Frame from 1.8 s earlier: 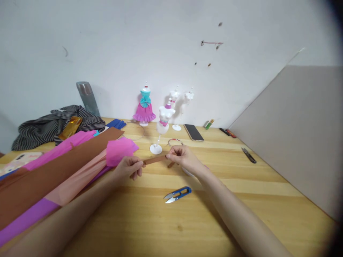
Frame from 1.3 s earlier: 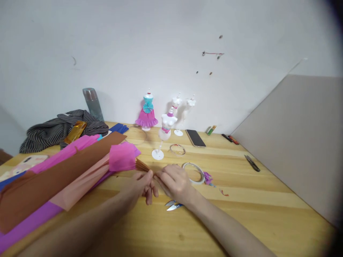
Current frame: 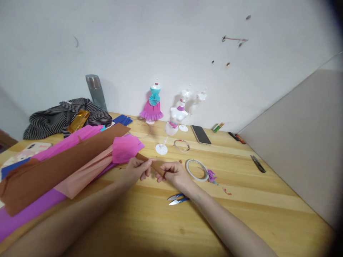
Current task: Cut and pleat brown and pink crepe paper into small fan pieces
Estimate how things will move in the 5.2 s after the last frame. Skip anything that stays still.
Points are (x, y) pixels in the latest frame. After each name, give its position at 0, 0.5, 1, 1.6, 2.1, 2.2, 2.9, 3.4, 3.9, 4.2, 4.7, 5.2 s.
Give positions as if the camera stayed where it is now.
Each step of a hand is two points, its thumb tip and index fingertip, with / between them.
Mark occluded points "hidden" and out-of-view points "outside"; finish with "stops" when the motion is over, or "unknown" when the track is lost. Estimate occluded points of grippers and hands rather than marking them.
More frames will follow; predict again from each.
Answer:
small pleated brown crepe paper piece: (153, 165) (152, 163) (150, 161) (152, 163) (151, 164) (152, 166) (151, 181) (156, 192) (153, 180) (152, 182) (153, 179) (151, 178)
left hand: (153, 161)/(153, 172) (155, 162)/(157, 169) (150, 159)/(155, 161) (151, 161)/(154, 162) (148, 157)/(149, 160) (150, 159)/(149, 164) (154, 170)/(155, 174) (163, 182)/(162, 182) (160, 174)/(161, 178) (157, 172)/(161, 182) (153, 163)/(161, 186) (150, 157)/(162, 172)
right hand: (164, 177)/(157, 176) (154, 171)/(157, 176) (165, 163)/(162, 161) (157, 169)/(160, 177) (156, 171)/(156, 172) (156, 172)/(154, 173) (159, 168)/(157, 165) (154, 174)/(160, 175) (164, 164)/(161, 170) (167, 164)/(156, 165) (166, 169)/(156, 167) (162, 166)/(163, 170)

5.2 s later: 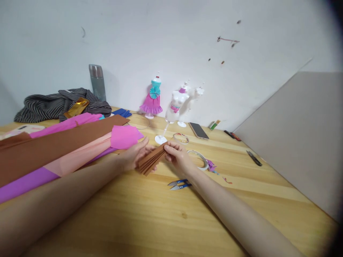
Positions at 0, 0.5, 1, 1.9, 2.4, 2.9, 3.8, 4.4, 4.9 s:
left hand: (150, 137)/(162, 155) (148, 137)/(148, 144) (147, 142)/(146, 148) (152, 154)/(147, 159) (149, 153)/(149, 156) (145, 165)/(144, 165) (144, 161)/(143, 165) (143, 161)/(142, 166) (145, 163)/(142, 168)
right hand: (163, 146)/(164, 152) (162, 149)/(166, 156) (165, 157)/(164, 157) (162, 168)/(161, 167) (165, 157)/(161, 158) (162, 160)/(161, 163) (158, 163)/(162, 167) (165, 164)/(161, 166) (164, 165)/(162, 168)

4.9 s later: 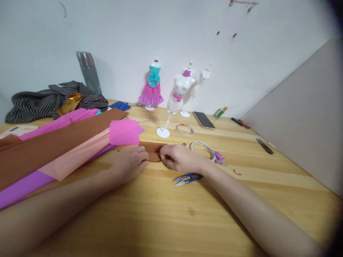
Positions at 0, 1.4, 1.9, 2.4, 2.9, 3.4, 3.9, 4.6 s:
right hand: (167, 160)/(165, 163) (167, 160)/(168, 163) (168, 161)/(170, 164) (170, 161)/(170, 164) (176, 165)/(173, 163) (170, 162)/(170, 163) stops

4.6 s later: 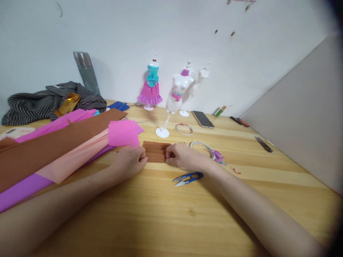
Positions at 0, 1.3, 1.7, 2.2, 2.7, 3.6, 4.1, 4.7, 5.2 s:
small pleated brown crepe paper piece: (155, 152) (157, 156) (156, 154) (156, 155) (152, 162) (147, 157) (149, 155) (147, 153) (150, 152)
left hand: (143, 158)/(139, 162) (142, 162)/(139, 165) (141, 162)/(140, 165) (142, 148)/(141, 151) (140, 147)/(141, 149) (141, 140)/(136, 150) (142, 144)/(137, 151) (141, 145)/(141, 143) (145, 162)/(141, 166)
right hand: (170, 160)/(170, 163) (171, 165)/(173, 167) (173, 166)/(173, 167) (169, 145)/(166, 144) (166, 152)/(156, 147) (162, 147)/(165, 148) (165, 143)/(163, 140) (159, 163)/(157, 166) (161, 162)/(161, 166)

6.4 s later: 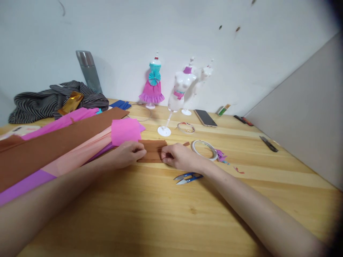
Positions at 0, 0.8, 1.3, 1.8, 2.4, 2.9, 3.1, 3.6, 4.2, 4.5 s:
left hand: (145, 153)/(140, 160) (141, 160)/(139, 163) (139, 159)/(140, 162) (139, 159)/(139, 166) (138, 157)/(139, 161) (144, 158)/(143, 162) (144, 159)/(144, 162) (146, 158)/(145, 161) stops

